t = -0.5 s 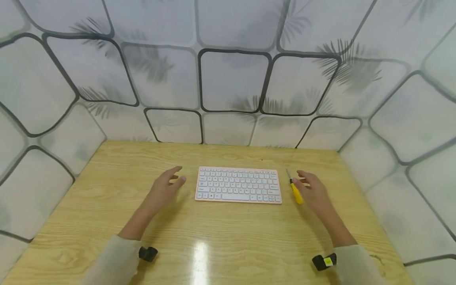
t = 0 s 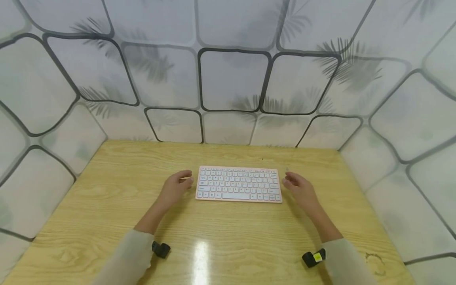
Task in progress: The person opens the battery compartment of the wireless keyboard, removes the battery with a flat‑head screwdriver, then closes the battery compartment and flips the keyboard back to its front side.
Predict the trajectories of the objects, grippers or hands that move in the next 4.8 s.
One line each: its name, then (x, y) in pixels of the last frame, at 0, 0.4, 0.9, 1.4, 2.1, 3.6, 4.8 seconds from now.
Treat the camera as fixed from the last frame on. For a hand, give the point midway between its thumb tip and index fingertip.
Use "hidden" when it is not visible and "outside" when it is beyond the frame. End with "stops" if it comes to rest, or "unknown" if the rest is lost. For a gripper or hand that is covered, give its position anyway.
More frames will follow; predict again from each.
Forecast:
pink and white wireless keyboard: (239, 184) (239, 184) (239, 185) (239, 189) (237, 194) (241, 189) (241, 173)
left hand: (192, 175) (197, 175) (198, 179) (197, 184) (194, 190) (196, 190) (204, 188)

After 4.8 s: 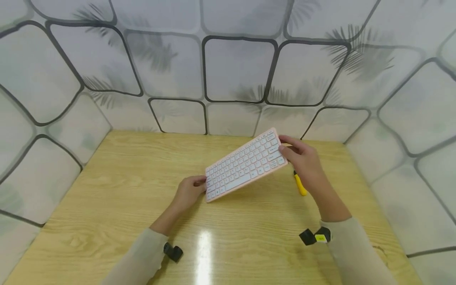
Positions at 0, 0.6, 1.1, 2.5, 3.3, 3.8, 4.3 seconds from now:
pink and white wireless keyboard: (244, 165) (241, 165) (237, 162) (221, 156) (197, 157) (196, 158) (212, 167)
left hand: (208, 180) (215, 177) (241, 159) (220, 136) (171, 135) (148, 142) (161, 162)
right hand: (278, 141) (272, 140) (265, 139) (223, 143) (221, 176) (238, 177) (258, 176)

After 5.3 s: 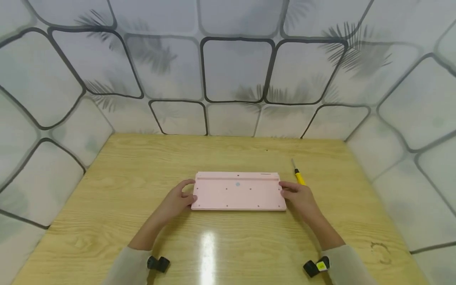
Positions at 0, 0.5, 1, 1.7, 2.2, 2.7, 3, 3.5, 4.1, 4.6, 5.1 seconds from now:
left hand: (196, 189) (195, 190) (196, 191) (195, 192) (200, 186) (230, 175) (249, 172) (258, 174) stops
right hand: (279, 186) (279, 187) (279, 187) (279, 188) (277, 184) (274, 177) (272, 176) (272, 175) (267, 175) stops

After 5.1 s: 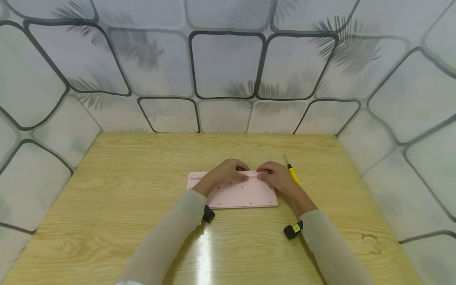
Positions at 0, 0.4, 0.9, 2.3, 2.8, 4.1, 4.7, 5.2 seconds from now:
small pink battery cover: (256, 173) (256, 174) (255, 174) (256, 174) (257, 170) (243, 162) stops
left hand: (249, 173) (249, 174) (249, 174) (241, 174) stops
right hand: (257, 173) (257, 173) (257, 173) (261, 173) (260, 171) (246, 160) (253, 157) (280, 160)

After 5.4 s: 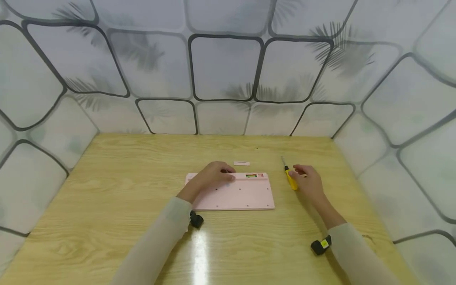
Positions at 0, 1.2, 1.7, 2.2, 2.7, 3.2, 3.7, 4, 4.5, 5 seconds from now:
yellow-handled screwdriver: (289, 175) (287, 176) (287, 177) (290, 174) (294, 172) (294, 171) (296, 170) (299, 167) (291, 164) (281, 165)
right hand: (290, 169) (288, 180) (289, 179) (293, 174) (296, 173) (296, 172) (299, 168) (303, 165) (295, 162) (286, 159)

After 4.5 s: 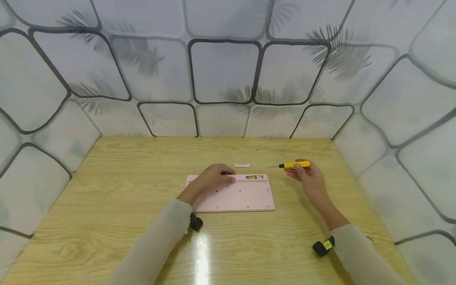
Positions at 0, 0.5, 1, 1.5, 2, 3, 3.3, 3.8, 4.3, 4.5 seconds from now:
yellow-handled screwdriver: (290, 165) (280, 166) (277, 166) (274, 166) (271, 163) (267, 163) (266, 163) (265, 163) (271, 164) (273, 164)
right hand: (295, 163) (285, 161) (281, 160) (278, 158) (275, 155) (268, 154) (265, 154) (263, 155) (271, 156) (274, 157)

